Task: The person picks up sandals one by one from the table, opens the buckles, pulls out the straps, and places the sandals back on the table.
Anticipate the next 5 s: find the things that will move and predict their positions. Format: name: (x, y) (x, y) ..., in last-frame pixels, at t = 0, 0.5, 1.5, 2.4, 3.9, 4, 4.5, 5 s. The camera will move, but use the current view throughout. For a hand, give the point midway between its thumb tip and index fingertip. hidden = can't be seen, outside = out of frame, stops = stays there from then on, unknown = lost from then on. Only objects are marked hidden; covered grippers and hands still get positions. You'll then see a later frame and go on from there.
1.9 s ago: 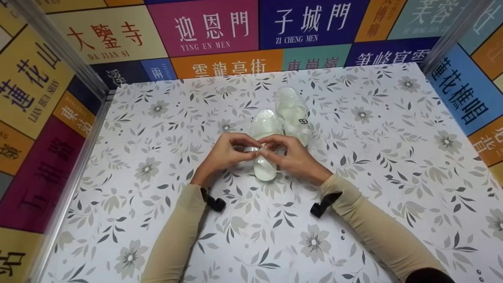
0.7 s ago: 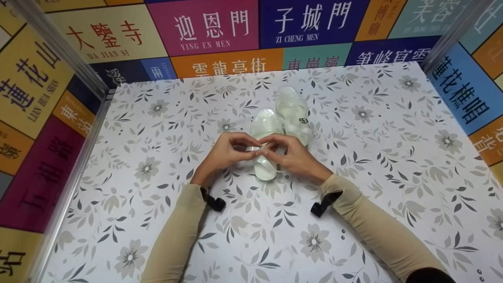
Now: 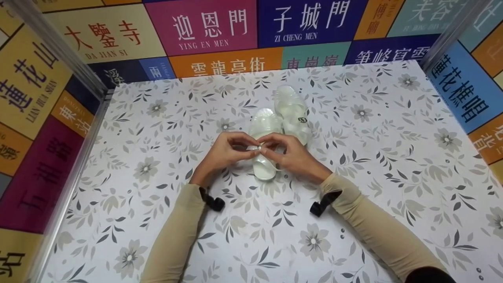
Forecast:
left hand: (263, 145) (262, 145) (263, 145) (263, 145) (256, 131) (257, 130) (255, 130) (261, 133)
right hand: (264, 143) (263, 144) (263, 144) (263, 145) (279, 139) (284, 142) (283, 145) (277, 148)

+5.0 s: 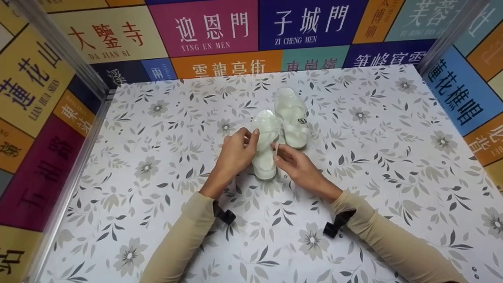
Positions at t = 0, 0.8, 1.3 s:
translucent pale green sandal: (266, 144) (258, 126) (257, 120)
left hand: (262, 133) (255, 119) (253, 113)
right hand: (277, 148) (269, 128) (268, 118)

